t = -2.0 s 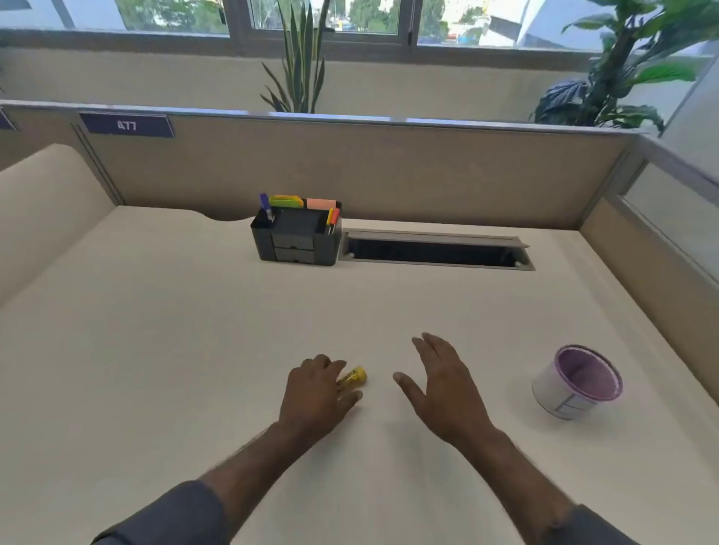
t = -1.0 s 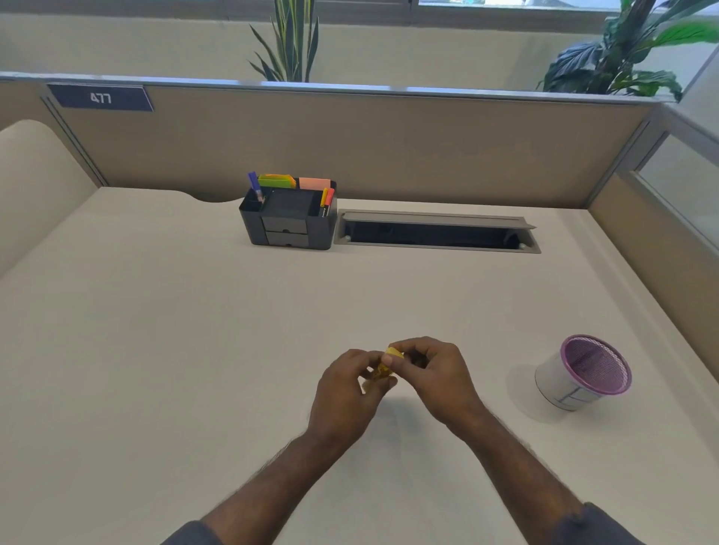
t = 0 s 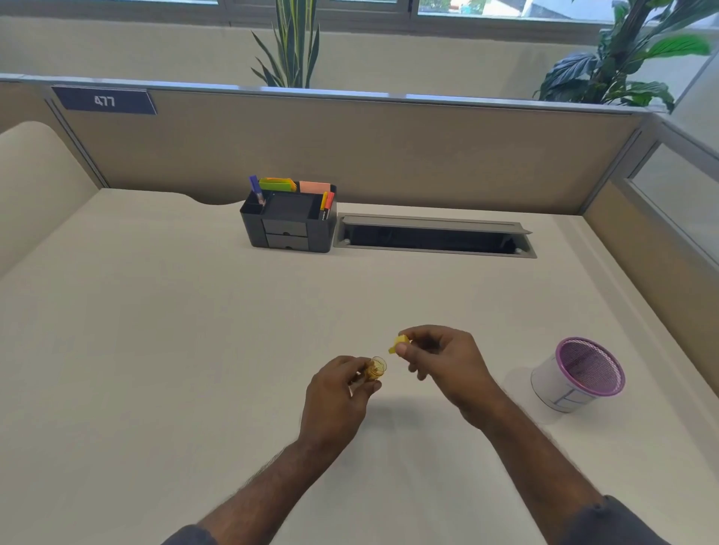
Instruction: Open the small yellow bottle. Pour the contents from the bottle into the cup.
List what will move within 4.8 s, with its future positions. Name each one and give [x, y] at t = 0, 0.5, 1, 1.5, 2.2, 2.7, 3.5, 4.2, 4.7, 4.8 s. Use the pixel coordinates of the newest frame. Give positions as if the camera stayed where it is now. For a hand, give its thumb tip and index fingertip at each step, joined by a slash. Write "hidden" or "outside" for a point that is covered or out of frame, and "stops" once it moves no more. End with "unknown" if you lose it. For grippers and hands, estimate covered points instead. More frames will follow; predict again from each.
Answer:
small translucent yellow bottle: [374, 369] [357, 372] [355, 378] [404, 368] [592, 373] [633, 376] [617, 373] [609, 361] stops
small yellow bottle cap: [400, 342] [394, 372] [380, 382] stops
left hand: [376, 382]/[376, 366] [363, 384]/[361, 366] [360, 390]/[359, 373] [415, 379]/[418, 360] [482, 392]/[464, 354] [485, 393]/[464, 350] stops
right hand: [399, 349]/[399, 341] [392, 383]/[395, 368] [381, 398]/[387, 371] [404, 393]/[408, 364] [581, 389]/[587, 363] [631, 392]/[630, 375] [623, 382]/[615, 363] [613, 365]/[613, 344] stops

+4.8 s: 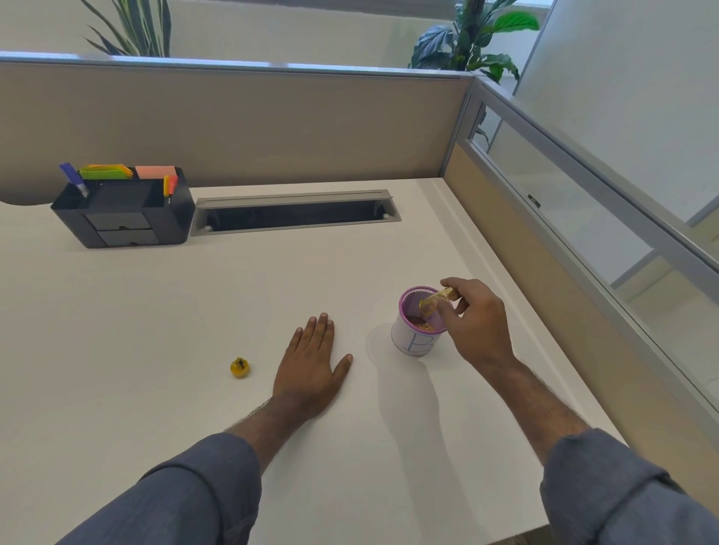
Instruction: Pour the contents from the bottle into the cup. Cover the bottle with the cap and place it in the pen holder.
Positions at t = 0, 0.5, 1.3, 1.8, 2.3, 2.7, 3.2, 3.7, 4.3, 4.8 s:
small translucent yellow bottle: [438, 299] [439, 301] [368, 283] [298, 293] [237, 287] [201, 287] [186, 289] [191, 286] stops
small yellow bottle cap: [239, 367] [239, 367] [232, 359] [228, 354] [175, 292] [161, 291] [147, 290] [149, 287] [162, 295] [168, 290]
left hand: [345, 353]/[327, 316] [346, 354]/[327, 318] [262, 356]/[250, 318] [235, 360]/[232, 346] [187, 297]/[187, 285] [158, 290]/[165, 280] [134, 279]/[157, 271] [143, 294]/[159, 269] [162, 306]/[168, 278] [166, 298]/[173, 273]
right hand: [435, 301]/[441, 285] [441, 310]/[457, 311] [363, 304]/[374, 280] [296, 313]/[301, 288] [247, 303]/[244, 284] [224, 288]/[210, 275] [205, 298]/[198, 270] [214, 283]/[208, 276] [210, 277]/[208, 286] [206, 278]/[206, 288]

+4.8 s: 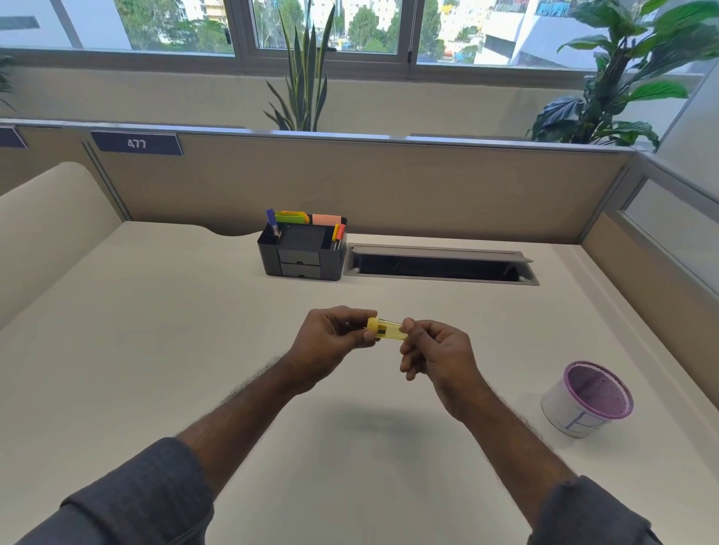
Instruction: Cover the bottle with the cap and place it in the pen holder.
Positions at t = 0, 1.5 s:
small translucent yellow bottle: [392, 330] [270, 222]
small yellow bottle cap: [373, 327] [269, 216]
left hand: [370, 334]/[376, 313] [267, 225]/[267, 215]
right hand: [407, 322]/[399, 330] [265, 226]/[266, 215]

